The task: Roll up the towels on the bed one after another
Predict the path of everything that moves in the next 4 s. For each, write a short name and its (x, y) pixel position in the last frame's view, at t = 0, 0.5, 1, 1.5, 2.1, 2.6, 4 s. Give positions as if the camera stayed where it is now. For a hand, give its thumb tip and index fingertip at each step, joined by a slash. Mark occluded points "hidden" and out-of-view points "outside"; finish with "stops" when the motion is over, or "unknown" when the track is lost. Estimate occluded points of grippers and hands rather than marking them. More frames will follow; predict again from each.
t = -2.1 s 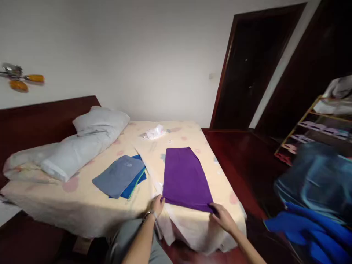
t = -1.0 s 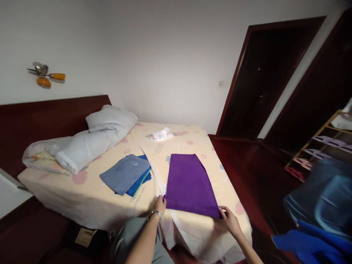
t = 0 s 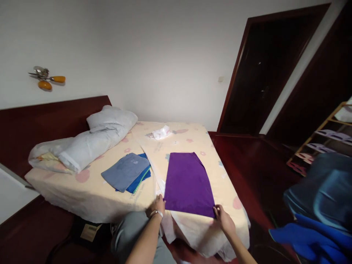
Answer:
left hand: (164, 202)/(163, 200) (165, 210)/(169, 204) (167, 193)/(166, 194) (165, 193)/(165, 193) (168, 200)/(166, 202) (166, 203)/(163, 199) (166, 194)/(166, 199)
right hand: (214, 208)/(215, 209) (216, 221)/(212, 210) (214, 201)/(214, 204) (211, 200)/(213, 205) (216, 208)/(217, 211) (215, 210)/(220, 219) (214, 202)/(216, 205)

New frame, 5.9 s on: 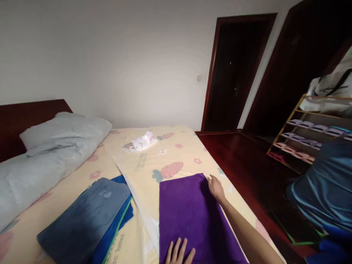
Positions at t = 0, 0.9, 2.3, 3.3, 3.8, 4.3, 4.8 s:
purple towel: (195, 226) (196, 222) (201, 240) (194, 220) (198, 238) (196, 229) (194, 220)
left hand: outside/(196, 247) outside/(169, 259) outside unknown
right hand: (208, 178)/(208, 175) (245, 259)/(236, 248) outside (234, 235)/(237, 241) (244, 259)/(245, 255) (240, 249)/(233, 243) (227, 226)/(230, 227)

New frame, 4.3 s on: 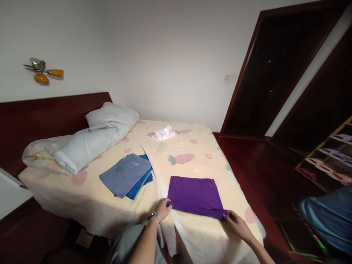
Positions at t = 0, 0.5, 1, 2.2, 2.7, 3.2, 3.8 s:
purple towel: (195, 197) (195, 194) (196, 203) (195, 193) (194, 195) (196, 191) (194, 185)
right hand: (225, 215)/(222, 213) (220, 202)/(224, 206) (225, 215)/(227, 212) (215, 197)/(220, 200) (219, 200)/(223, 197) (218, 192)/(220, 193) (213, 186)/(214, 188)

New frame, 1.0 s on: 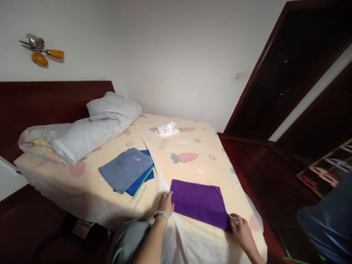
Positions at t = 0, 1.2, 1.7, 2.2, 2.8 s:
purple towel: (199, 204) (198, 193) (196, 196) (199, 191) (198, 185)
left hand: (171, 204)/(173, 194) (175, 186)/(172, 190) (172, 190)/(171, 187) (176, 188)/(176, 184) (175, 181)/(172, 182)
right hand: (230, 220)/(230, 216) (219, 200)/(223, 202) (223, 203)/(227, 199) (222, 195)/(223, 195) (218, 188)/(219, 190)

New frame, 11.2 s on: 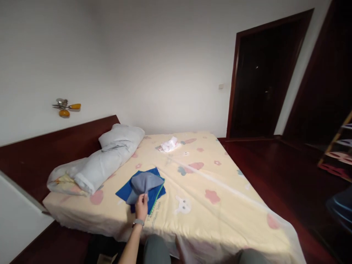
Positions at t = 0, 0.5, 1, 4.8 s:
grey-blue towel: (144, 184) outside outside (202, 163)

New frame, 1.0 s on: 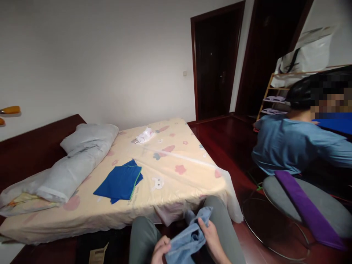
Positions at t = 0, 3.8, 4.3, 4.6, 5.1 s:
grey-blue towel: (188, 239) (167, 147) (172, 162) (173, 165) (175, 162)
left hand: (166, 242)/(162, 251) (153, 160)/(155, 158) (158, 181)/(162, 181) (160, 184)/(162, 186) (159, 185)/(160, 184)

